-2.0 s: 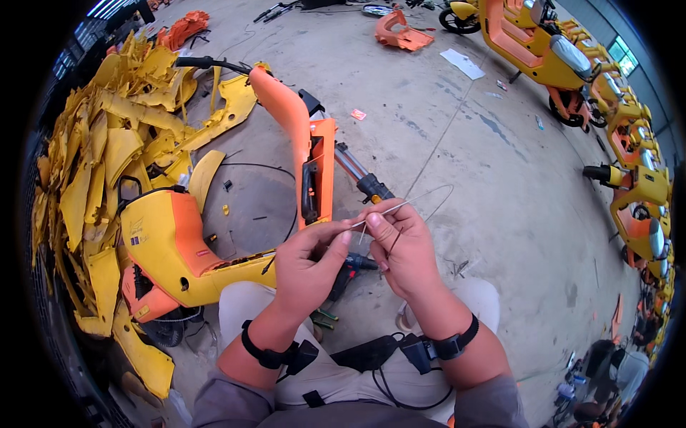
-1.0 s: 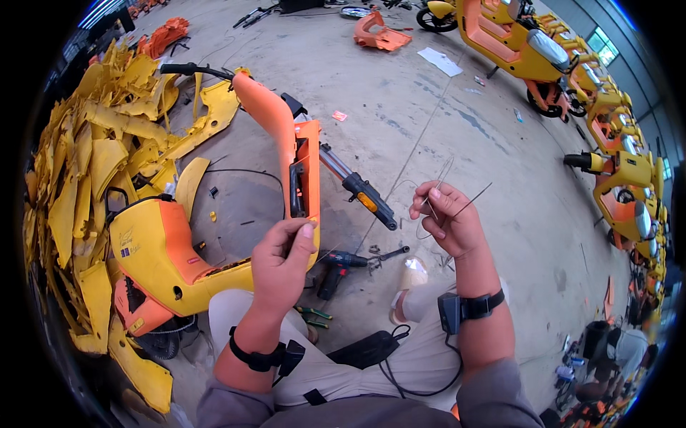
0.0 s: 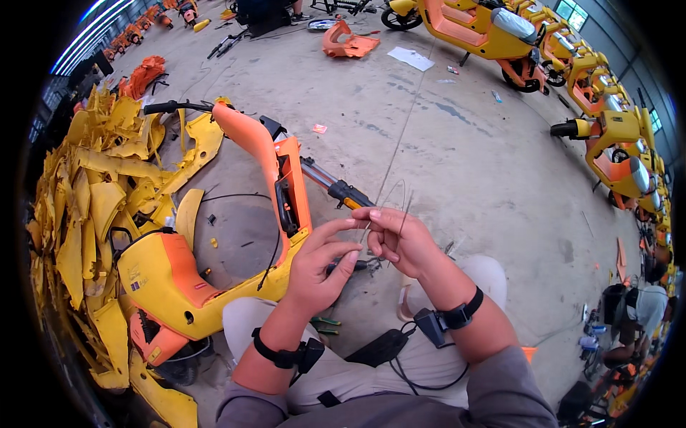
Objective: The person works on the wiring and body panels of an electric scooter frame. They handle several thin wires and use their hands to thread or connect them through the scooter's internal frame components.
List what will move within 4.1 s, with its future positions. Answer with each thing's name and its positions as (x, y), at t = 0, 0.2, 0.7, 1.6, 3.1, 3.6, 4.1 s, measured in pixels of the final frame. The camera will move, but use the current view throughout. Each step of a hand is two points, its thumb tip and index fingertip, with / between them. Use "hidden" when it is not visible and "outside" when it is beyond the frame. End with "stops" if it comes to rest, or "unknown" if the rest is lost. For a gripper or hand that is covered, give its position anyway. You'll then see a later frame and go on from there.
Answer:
thin steel cable: (377, 208) (372, 222) (372, 228) (374, 215) (400, 171) (386, 213) (327, 220)
left hand: (353, 254)/(356, 246) (355, 256)/(359, 247) (337, 241)/(341, 232) (333, 241)/(338, 232) (280, 225)/(281, 225) (307, 221)/(307, 222) (314, 227)/(315, 224)
right hand: (377, 211)/(358, 216) (375, 216)/(353, 222) (374, 216)/(354, 223) (368, 225)/(361, 230) (385, 177)/(385, 183) (337, 219)/(343, 213) (318, 226)/(324, 225)

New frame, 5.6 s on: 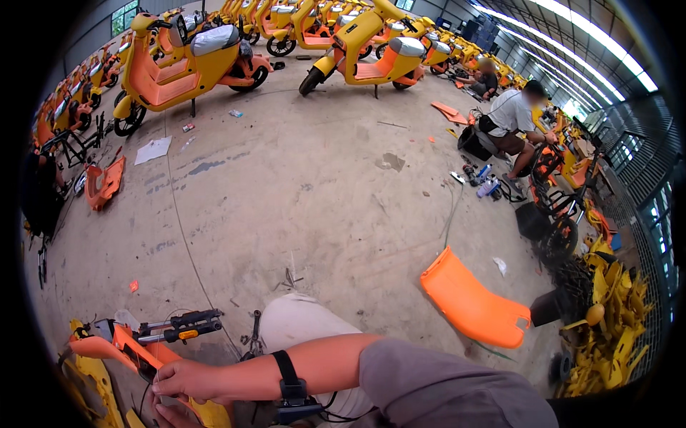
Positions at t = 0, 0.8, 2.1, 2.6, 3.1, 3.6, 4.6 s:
thin steel cable: (159, 380) (154, 369) (168, 354) (165, 360) (167, 361) (168, 356) (171, 374)
left hand: (159, 403)/(161, 395) (164, 405)/(158, 392) (188, 399)/(187, 392) (185, 397)/(180, 391) (184, 399)/(180, 393) (181, 397)/(178, 391) (175, 392)/(171, 389)
right hand: (156, 389)/(159, 395) (150, 365)/(156, 376) (168, 372)/(174, 378) (165, 375)/(171, 386) (166, 376)/(173, 385) (166, 378)/(170, 384) (171, 385)/(174, 382)

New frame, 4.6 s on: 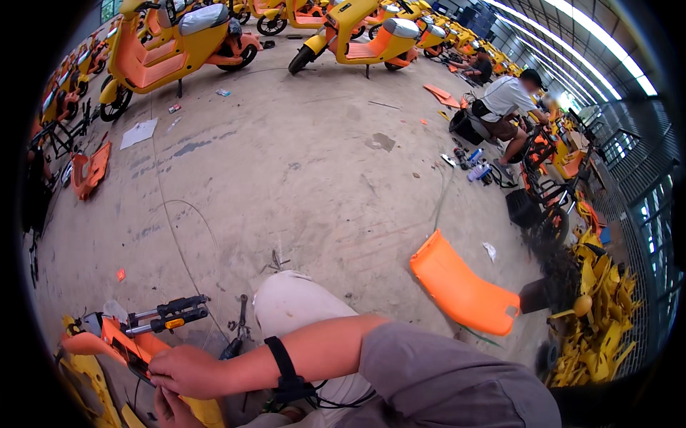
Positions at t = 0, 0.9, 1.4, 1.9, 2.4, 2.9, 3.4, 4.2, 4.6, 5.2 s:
thin steel cable: (159, 369) (153, 360) (162, 369) (158, 346) (167, 378) (166, 369) (166, 363) (158, 346) (159, 355) (162, 357)
left hand: (164, 387)/(161, 383) (166, 387)/(164, 383) (172, 383)/(169, 377) (175, 391)/(173, 384) (180, 393)/(177, 389) (176, 387)/(171, 382) (182, 387)/(178, 380) (178, 392)/(162, 377) (172, 390)/(161, 382) (172, 391)/(164, 389)
right hand: (159, 381)/(162, 377) (161, 379)/(165, 375) (158, 370)/(163, 367) (161, 379)/(165, 381) (171, 378)/(173, 378) (168, 383)/(169, 380) (168, 379)/(171, 377) (165, 367)/(167, 366) (166, 376)/(170, 378) (163, 375)/(172, 377)

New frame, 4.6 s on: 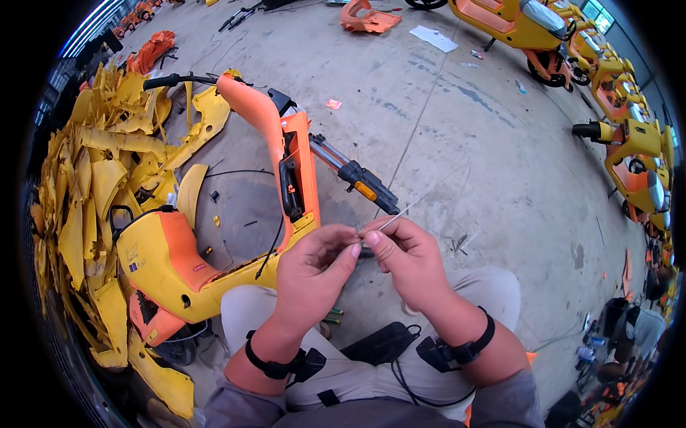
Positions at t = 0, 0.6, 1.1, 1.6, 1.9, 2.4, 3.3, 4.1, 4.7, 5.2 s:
thin steel cable: (394, 218) (396, 224) (398, 218) (398, 216) (398, 218) (398, 216) (405, 206) (401, 211) (404, 208) (418, 201)
right hand: (371, 237)/(368, 241) (372, 234)/(373, 243) (376, 230)/(370, 236) (377, 231)/(366, 233) (374, 234)/(364, 234) (378, 227)/(367, 230) (395, 210)/(380, 217) (390, 216)/(377, 223) (394, 213)/(381, 220) (408, 204)/(393, 211)

